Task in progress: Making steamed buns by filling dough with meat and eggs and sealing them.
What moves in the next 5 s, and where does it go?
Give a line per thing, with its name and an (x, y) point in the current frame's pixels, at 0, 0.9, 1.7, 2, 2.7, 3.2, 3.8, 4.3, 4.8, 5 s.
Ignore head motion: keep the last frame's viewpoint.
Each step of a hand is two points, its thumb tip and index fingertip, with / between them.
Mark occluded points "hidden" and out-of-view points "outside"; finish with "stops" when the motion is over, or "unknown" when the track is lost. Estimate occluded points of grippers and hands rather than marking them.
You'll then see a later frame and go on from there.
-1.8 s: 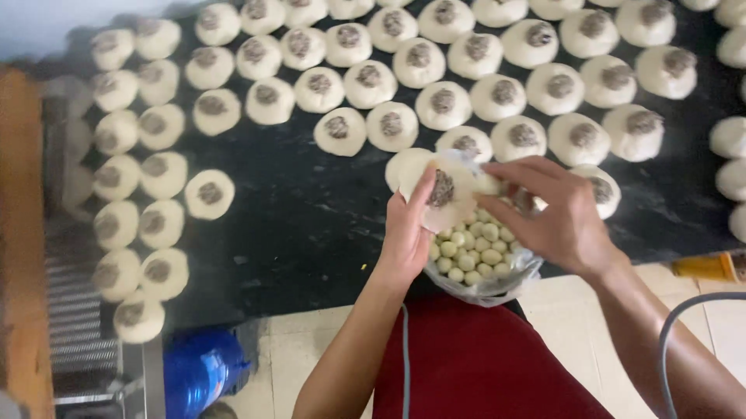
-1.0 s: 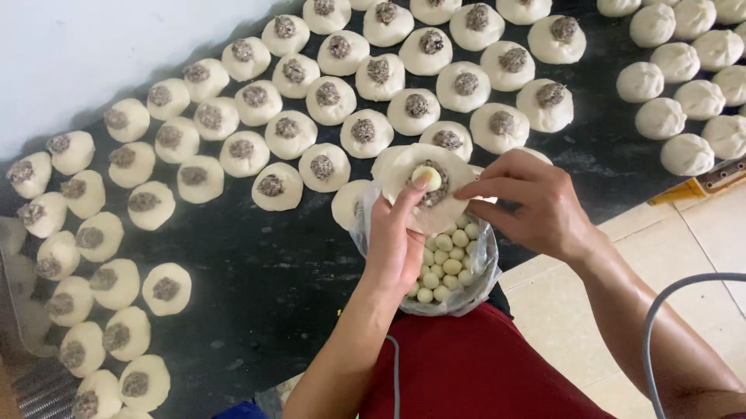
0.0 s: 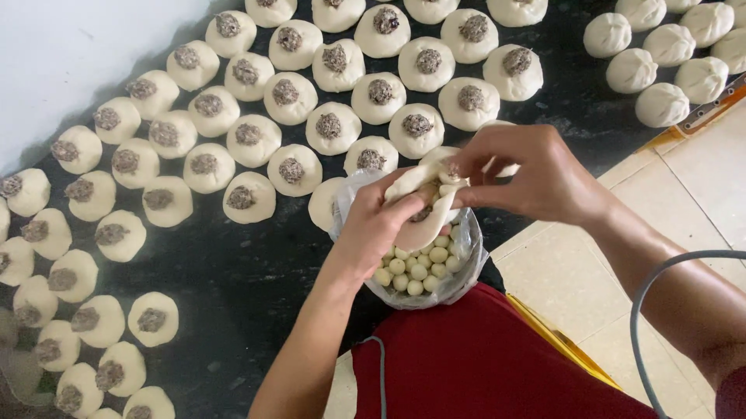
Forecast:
dough wrapper with meat filling: (427, 203) (422, 184) (420, 206) (407, 206) (426, 196) (505, 155) (619, 55) outside outside outside
dough wrapper with meat filling: outside outside outside outside outside outside (441, 2) outside (357, 56) (306, 153)
left hand: (425, 193)/(439, 175) (407, 181)/(429, 165) (405, 198)/(424, 166) (398, 199)/(412, 159) (422, 180)/(435, 164) (426, 110)/(443, 100) outside outside (335, 66)/(335, 39) (284, 172)/(279, 150)
right hand: (458, 199)/(450, 173) (458, 197)/(456, 186) (444, 206)/(443, 189) (432, 218)/(423, 201) (447, 224)/(441, 184) (517, 159)/(515, 154) (639, 54)/(631, 52) outside outside outside

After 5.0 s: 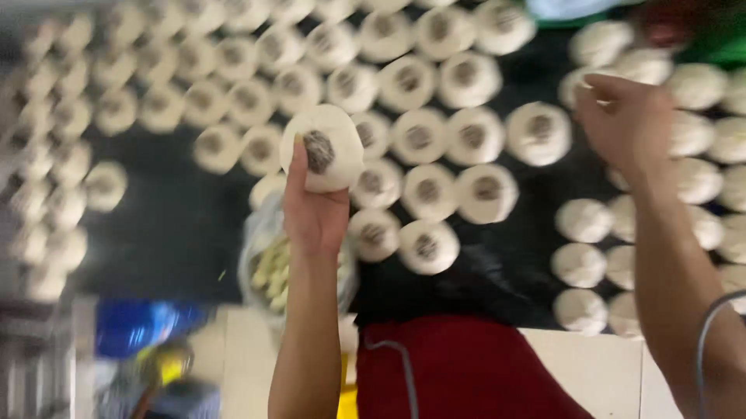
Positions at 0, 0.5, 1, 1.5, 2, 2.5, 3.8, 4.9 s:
dough wrapper with meat filling: (322, 148) (211, 254) (240, 242) (269, 235) (295, 232) (329, 225) (374, 254) (363, 264)
peeled quail egg: hidden (319, 239) (323, 231) (293, 223) (311, 212) (345, 216) hidden hidden
left hand: (293, 151)/(305, 128) (230, 244)/(229, 228) (238, 227)/(262, 211) (288, 230)/(306, 207) (292, 213)/(328, 200) (338, 222)/(351, 200) (378, 257)/(407, 234) (359, 252)/(396, 226)
right hand: (578, 91)/(586, 82) (319, 247)/(321, 236) (321, 248)/(326, 226) (337, 260)/(329, 232) (356, 257)/(341, 241) (390, 242)/(392, 218) (405, 266)/(406, 231) (390, 277)/(386, 256)

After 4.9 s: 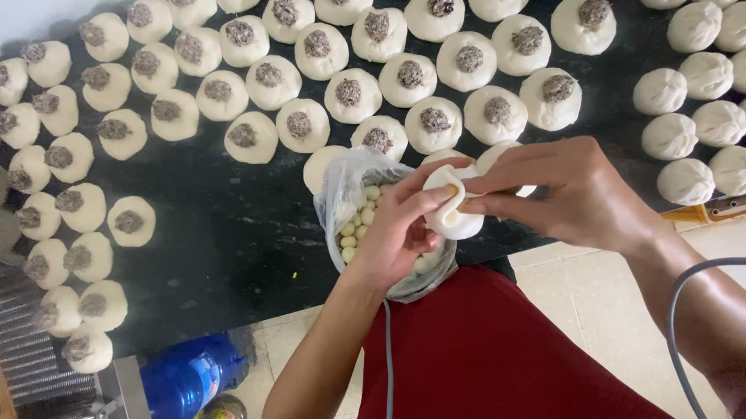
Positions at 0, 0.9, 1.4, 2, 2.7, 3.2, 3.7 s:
dough wrapper with meat filling: (453, 203) (445, 183) (560, 155) (650, 41) (634, 48) (573, 53) hidden
dough wrapper with meat filling: (584, 23) (584, 23) (584, 23) (552, 49) (596, 81) (432, 143) (289, 270)
left hand: (444, 194)/(464, 163) (437, 163)/(462, 157) (476, 119)/(488, 132) (558, 6)/(531, 20) (576, 107)/(594, 77) (385, 134)/(403, 112) (262, 268)/(277, 243)
right hand: (482, 207)/(473, 188) (461, 214)/(461, 172) (580, 156)/(582, 150) (666, 31)/(669, 31) (650, 38)/(652, 36) (594, 49)/(596, 33) (373, 232)/(365, 222)

